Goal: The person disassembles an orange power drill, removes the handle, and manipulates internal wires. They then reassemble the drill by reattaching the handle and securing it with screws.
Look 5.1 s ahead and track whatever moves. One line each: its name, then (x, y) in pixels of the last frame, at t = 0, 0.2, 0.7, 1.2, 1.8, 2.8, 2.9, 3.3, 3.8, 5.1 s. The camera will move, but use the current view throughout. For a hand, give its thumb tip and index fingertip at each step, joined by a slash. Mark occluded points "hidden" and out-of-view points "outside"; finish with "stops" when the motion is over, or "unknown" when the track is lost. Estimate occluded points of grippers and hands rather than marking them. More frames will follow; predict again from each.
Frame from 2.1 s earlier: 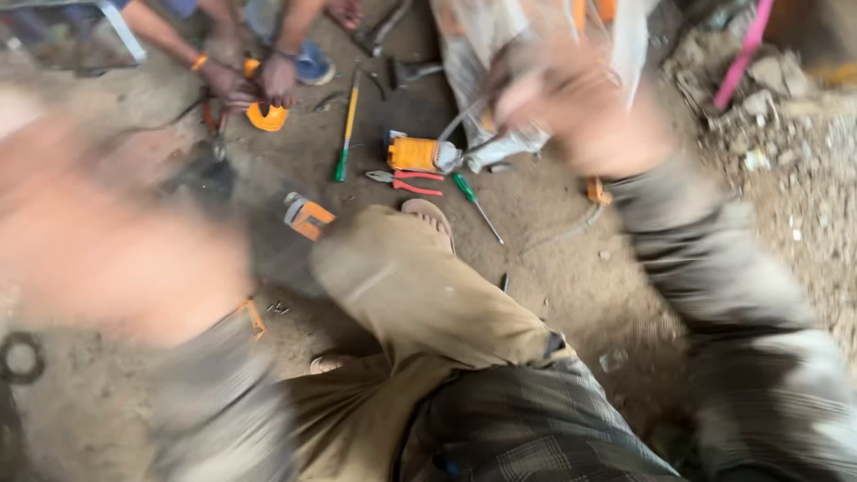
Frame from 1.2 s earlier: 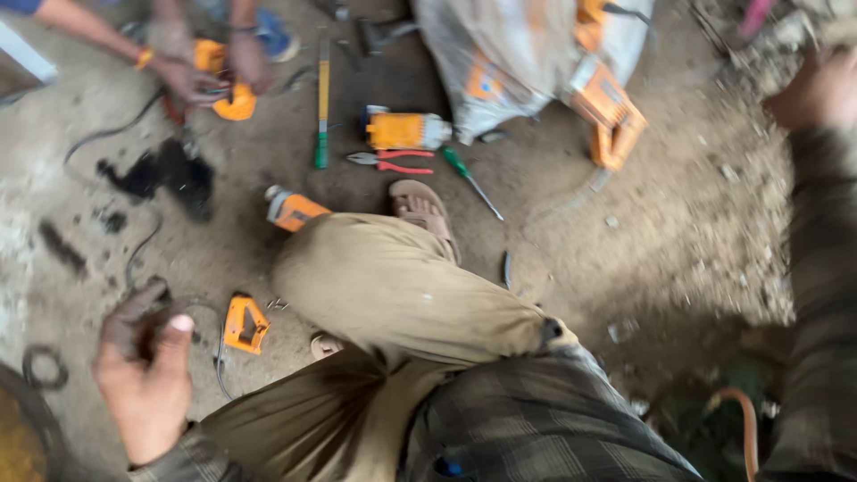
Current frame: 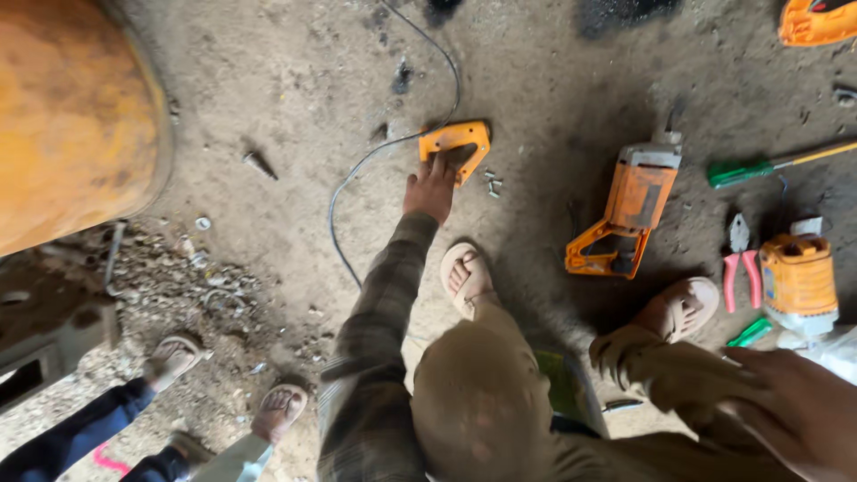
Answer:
orange plastic handle cover: (455, 149) (458, 146) (559, 195) (793, 299) (715, 269) (708, 258) (708, 258) (708, 258) (703, 258) (626, 263)
left hand: (450, 181)/(454, 161) (458, 176)/(458, 169) (509, 235)/(515, 219) (746, 326)/(729, 278) (572, 262)/(573, 251) (566, 264)/(560, 255) (568, 265)/(562, 259) (566, 267)/(566, 261) (566, 266)/(563, 259) (568, 263)/(564, 248)
right hand: (728, 406)/(726, 361) (740, 418)/(745, 365) (724, 436)/(722, 382) (807, 293)/(809, 265) (733, 275)/(733, 248) (584, 264)/(582, 258) (585, 264)/(586, 261) (586, 262)/(590, 254) (722, 273)/(739, 274) (631, 269)/(649, 244)

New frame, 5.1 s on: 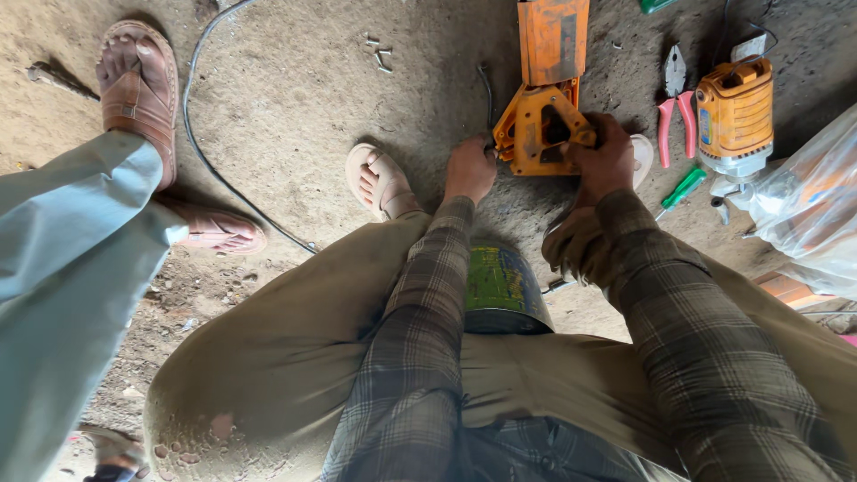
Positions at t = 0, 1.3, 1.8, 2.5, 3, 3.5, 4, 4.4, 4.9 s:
orange plastic handle cover: (549, 131) (636, 102) (623, 94) (565, 150) (564, 128) (543, 124) stops
left hand: (494, 146)/(489, 128) (490, 136)/(489, 106) (555, 114)/(543, 89) (546, 101)/(546, 72) (520, 136)/(511, 129) (498, 126)/(495, 118) (506, 128)/(504, 121) (508, 142)/(505, 124) (510, 172)/(497, 147)
right hand: (558, 138)/(577, 103) (639, 108)/(625, 105) (626, 115)/(615, 94) (569, 144)/(583, 96) (581, 141)/(581, 115) (553, 128)/(567, 114) (567, 106)/(572, 103) (579, 107)/(581, 106) (579, 107)/(581, 108)

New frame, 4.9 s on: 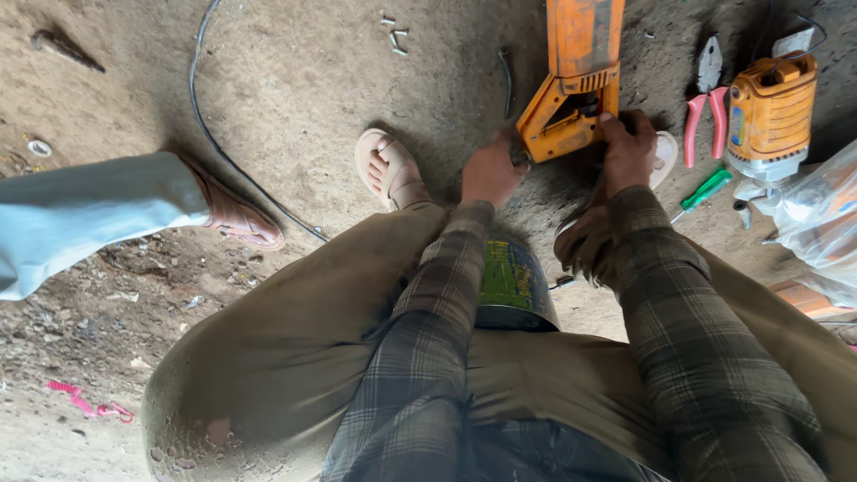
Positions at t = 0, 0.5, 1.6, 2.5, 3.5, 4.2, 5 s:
orange power drill with grey metal nose: (583, 47) (592, 47) (592, 44) (601, 34) stops
orange plastic handle cover: (569, 114) (575, 113) (589, 111) (594, 109) (591, 111) (576, 111) (584, 114)
left hand: (525, 164)/(512, 136) (536, 162)/(519, 136) (519, 148)/(521, 127) (531, 138)/(519, 137) (528, 143)/(524, 133) stops

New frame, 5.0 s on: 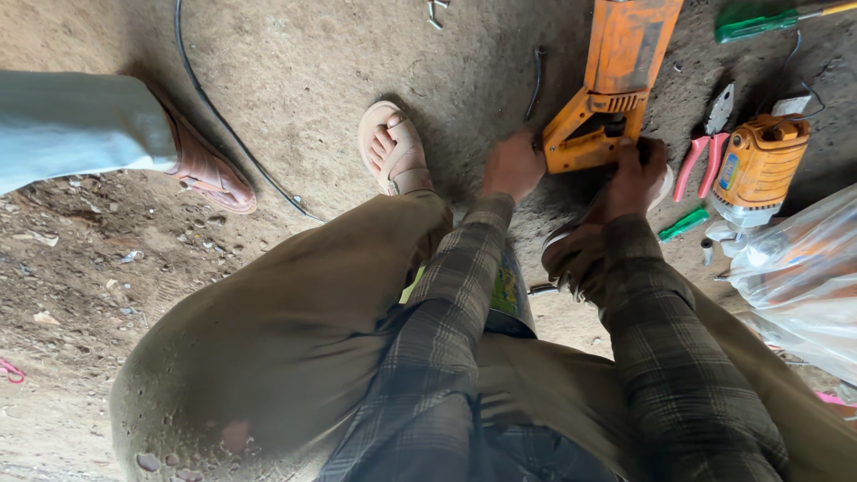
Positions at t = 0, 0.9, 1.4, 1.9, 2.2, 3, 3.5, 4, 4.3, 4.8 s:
orange power drill with grey metal nose: (627, 56) (621, 59) outside outside outside (835, 198) hidden outside outside hidden
orange plastic handle cover: (596, 131) (603, 125) (659, 92) outside outside (822, 200) (826, 410) outside outside outside
left hand: (536, 150)/(535, 134) (577, 133)/(555, 114) (625, 84)/(611, 74) outside outside outside (818, 329)/outside (808, 375)/outside outside outside
right hand: (627, 124)/(628, 125) (625, 97)/(619, 100) (749, 84)/(730, 62) outside unknown

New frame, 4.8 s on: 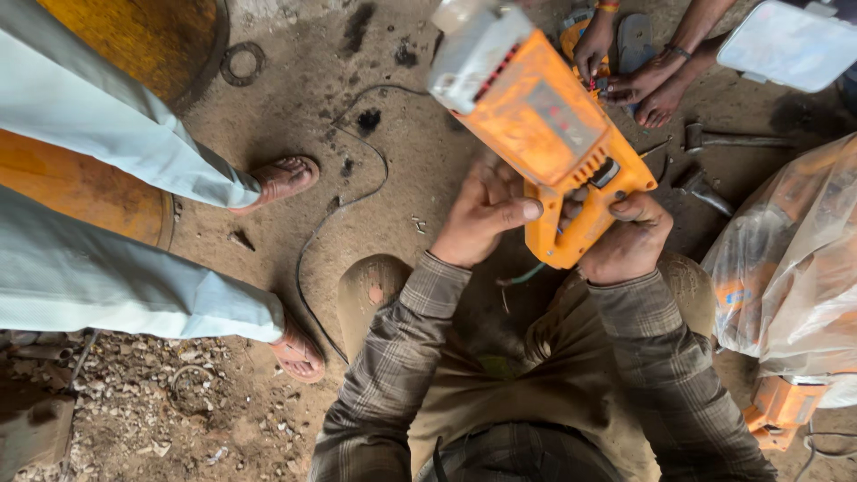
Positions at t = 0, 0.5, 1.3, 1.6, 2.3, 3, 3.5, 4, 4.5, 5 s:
orange power drill with grey metal nose: (538, 118) (593, 126) (486, 138) (490, 136) (507, 147) (511, 145) (537, 119) (518, 99) (499, 105) (455, 130)
orange plastic handle cover: (587, 197) (580, 226) (572, 204) (576, 211) (615, 227) (611, 225) (626, 184) (653, 145) (687, 151) (696, 138)
left hand: (537, 209)/(526, 152) (601, 241)/(563, 180) (528, 214)/(538, 186) (521, 210)/(544, 191) (524, 271)/(549, 220) (547, 265)/(556, 205) (557, 226)/(551, 182) (540, 213)/(535, 156) (536, 210)/(531, 161) (536, 215)/(536, 192)
right hand: (622, 205)/(592, 169) (635, 201)/(617, 192) (600, 210)/(590, 172) (598, 225)/(616, 185) (668, 246)/(649, 202) (708, 198)/(614, 178) (580, 282)/(648, 205) (637, 272)/(676, 228) (694, 289)/(713, 219) (654, 253)/(679, 217)

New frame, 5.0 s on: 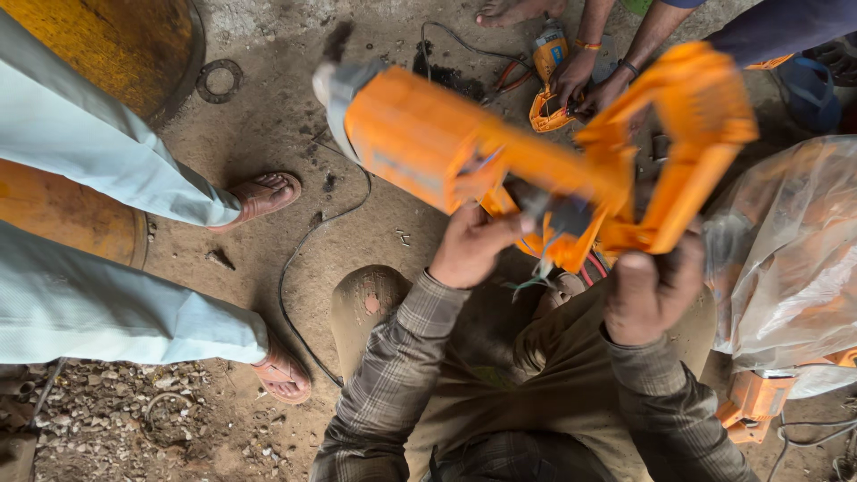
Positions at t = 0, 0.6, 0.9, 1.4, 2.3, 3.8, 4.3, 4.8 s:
orange power drill with grey metal nose: (442, 145) (432, 145) (449, 131) (474, 131) (476, 130) (476, 138) stops
orange plastic handle cover: (669, 150) (509, 268) hidden hidden hidden hidden (532, 226) (532, 226)
left hand: (523, 224)/(522, 203) (510, 208)/(498, 196) (498, 200)/(481, 163) (520, 207)/(503, 169) (522, 208)/(498, 175) (471, 195)/(493, 175) (473, 198)/(465, 147) (473, 192)/(465, 139)
right hand: (638, 258)/(658, 223) (512, 253)/(519, 244) (582, 227)/(584, 210) (564, 211)/(573, 204) (571, 206)/(592, 165) (579, 217)/(600, 173) (616, 186)/(610, 191) (595, 191)/(602, 184)

